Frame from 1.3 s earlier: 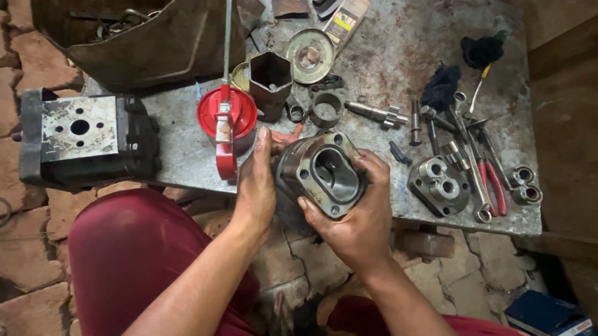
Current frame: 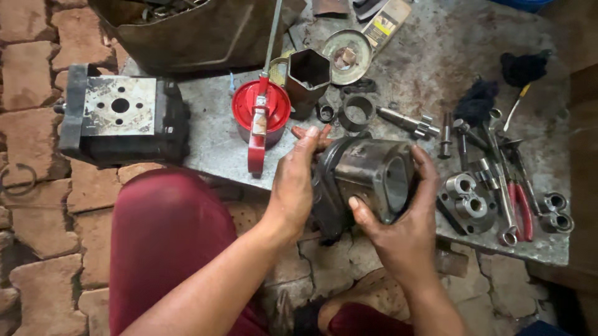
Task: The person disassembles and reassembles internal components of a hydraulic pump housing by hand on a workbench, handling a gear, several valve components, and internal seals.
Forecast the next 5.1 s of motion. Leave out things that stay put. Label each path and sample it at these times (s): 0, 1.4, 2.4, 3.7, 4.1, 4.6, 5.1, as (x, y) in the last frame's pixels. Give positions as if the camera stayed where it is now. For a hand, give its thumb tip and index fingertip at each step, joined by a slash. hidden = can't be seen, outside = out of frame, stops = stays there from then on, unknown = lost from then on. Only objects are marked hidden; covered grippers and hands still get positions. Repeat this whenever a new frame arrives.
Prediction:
metal pump housing with oval cavity: (374, 179) (387, 190) (390, 179) (353, 168) (354, 180) (349, 176) (353, 175)
dark pump mounting flange: (329, 189) (352, 189) (347, 190) (327, 192) (356, 180) (351, 178) (357, 180)
left hand: (307, 131)/(334, 129) (345, 152)/(348, 169) (350, 158)/(369, 141) (323, 143)/(336, 127) (331, 162)/(331, 126) (326, 157)/(329, 125) (331, 156)/(335, 129)
right hand: (350, 202)/(414, 147) (353, 217)/(432, 163) (378, 208)/(423, 148) (499, 167)/(506, 154) (445, 212)/(460, 195) (478, 207)/(499, 191) (473, 199)/(501, 179)

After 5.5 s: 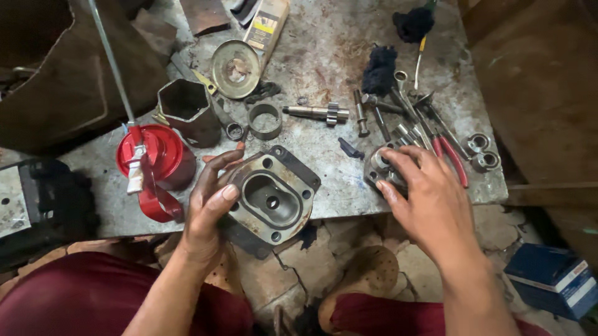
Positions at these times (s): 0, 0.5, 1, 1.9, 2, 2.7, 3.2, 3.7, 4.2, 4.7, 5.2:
metal pump housing with oval cavity: (267, 199) (269, 201) (267, 202) (256, 202) (256, 201) (260, 205) (264, 204) (265, 204) (255, 208) (252, 209) (269, 202)
dark pump mounting flange: (273, 203) (267, 205) (267, 205) (249, 225) (248, 225) (250, 227) (254, 226) (253, 227) (250, 235) stops
silver figure-eight bearing block: (389, 161) (390, 163) (388, 161) (263, 199) (263, 199) (271, 200) (273, 200) (272, 199) (271, 203) (273, 203) (288, 192)
right hand: (380, 185)/(388, 151) (379, 179)/(390, 154) (374, 174)/(384, 160) (254, 225)/(253, 200) (254, 224)/(253, 199) (266, 235)/(278, 193) (270, 232)/(287, 198) (267, 231)/(282, 204) (244, 223)/(263, 178) (240, 216)/(257, 180) (292, 137)/(286, 124)

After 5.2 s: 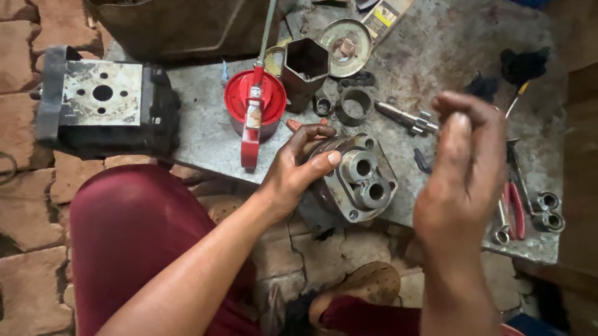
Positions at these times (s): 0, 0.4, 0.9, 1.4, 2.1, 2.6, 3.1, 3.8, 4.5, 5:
metal pump housing with oval cavity: (354, 180) (345, 181) (346, 179) (351, 181) (357, 179) (351, 185) (348, 183) (352, 179) (377, 186) (376, 186)
dark pump mounting flange: (324, 205) (319, 206) (319, 207) (323, 203) (332, 202) (341, 192) (339, 193) (339, 207) (368, 213) (368, 213)
silver figure-eight bearing block: (367, 178) (359, 179) (364, 177) (365, 176) (365, 178) (353, 187) (350, 183) (360, 173) (381, 176) (381, 175)
left hand: (332, 158)/(330, 135) (329, 159)/(328, 136) (331, 157)/(328, 138) (328, 155)/(327, 137) (331, 158)/(331, 137) (343, 175)/(333, 144) (339, 173)/(334, 141) (342, 170)/(334, 143) (364, 193)/(349, 146) (372, 192)/(367, 152)
right hand: (449, 123)/(435, 111) (387, 103)/(385, 103) (368, 146)/(387, 132) (354, 199)/(386, 178) (373, 200)/(408, 167) (366, 210)/(383, 176) (359, 210)/(379, 175) (368, 197)/(386, 170) (390, 199)/(399, 167) (396, 198)/(393, 169)

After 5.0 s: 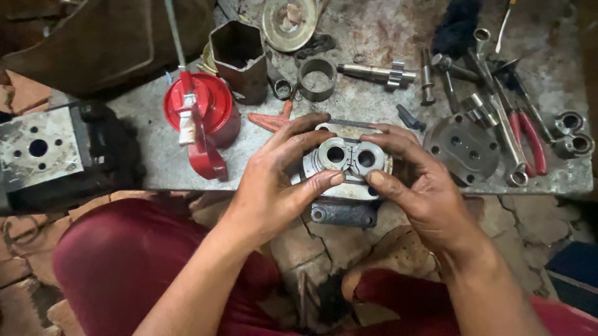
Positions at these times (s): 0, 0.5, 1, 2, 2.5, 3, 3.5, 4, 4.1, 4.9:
left hand: (340, 180)/(328, 134) (365, 187)/(355, 135) (366, 191)/(361, 147) (335, 185)/(330, 139) (334, 184)/(329, 140) (337, 181)/(330, 136) (337, 176)/(331, 130) (333, 180)/(332, 135) stops
right hand: (372, 180)/(366, 145) (379, 174)/(365, 147) (397, 146)/(401, 134) (357, 186)/(364, 142) stops

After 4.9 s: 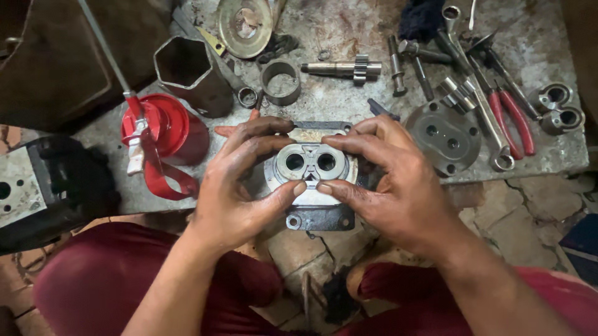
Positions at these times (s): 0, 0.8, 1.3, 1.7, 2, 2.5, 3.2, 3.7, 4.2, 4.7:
left hand: (300, 189)/(290, 144) (298, 192)/(293, 148) (298, 193)/(293, 147) (299, 192)/(296, 147) (298, 194)/(294, 147) (298, 191)/(293, 145) (294, 189)/(293, 145) (282, 180)/(291, 139) (291, 190)/(291, 137) (292, 195)/(285, 129)
right hand: (323, 193)/(327, 143) (324, 195)/(328, 148) (325, 196)/(328, 148) (324, 196)/(329, 150) (325, 195)/(328, 152) (323, 193)/(327, 146) (328, 186)/(327, 146) (328, 189)/(326, 147) (327, 188)/(322, 143) (323, 190)/(313, 136)

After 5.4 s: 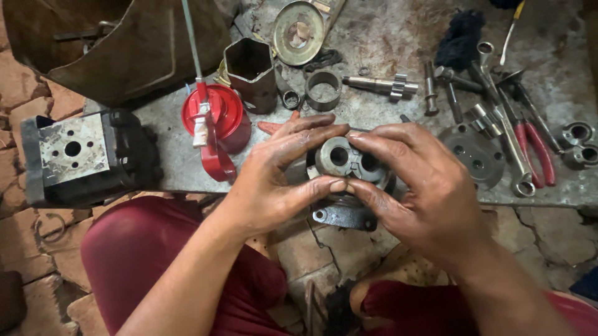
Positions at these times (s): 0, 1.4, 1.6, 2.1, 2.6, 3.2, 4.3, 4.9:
metal pump housing with oval cavity: (347, 174) (346, 161) (344, 159) (341, 158) (342, 155) (341, 153) (279, 116) (306, 135)
silver figure-eight bearing block: (353, 160) (420, 137) (426, 140) (428, 144) (427, 145) (431, 148) (343, 167) (373, 152)
left hand: (341, 192)/(343, 124) (344, 207)/(328, 108) (342, 204)/(329, 114) (343, 199)/(322, 113) (355, 198)/(325, 119) (356, 193)/(321, 113) (265, 128)/(259, 91) (331, 178)/(263, 91)
right hand: (352, 187)/(356, 136) (405, 166)/(413, 111) (414, 167)/(419, 111) (411, 174)/(424, 118) (408, 172)/(426, 117) (406, 171)/(424, 117) (344, 186)/(328, 144) (362, 178)/(351, 124)

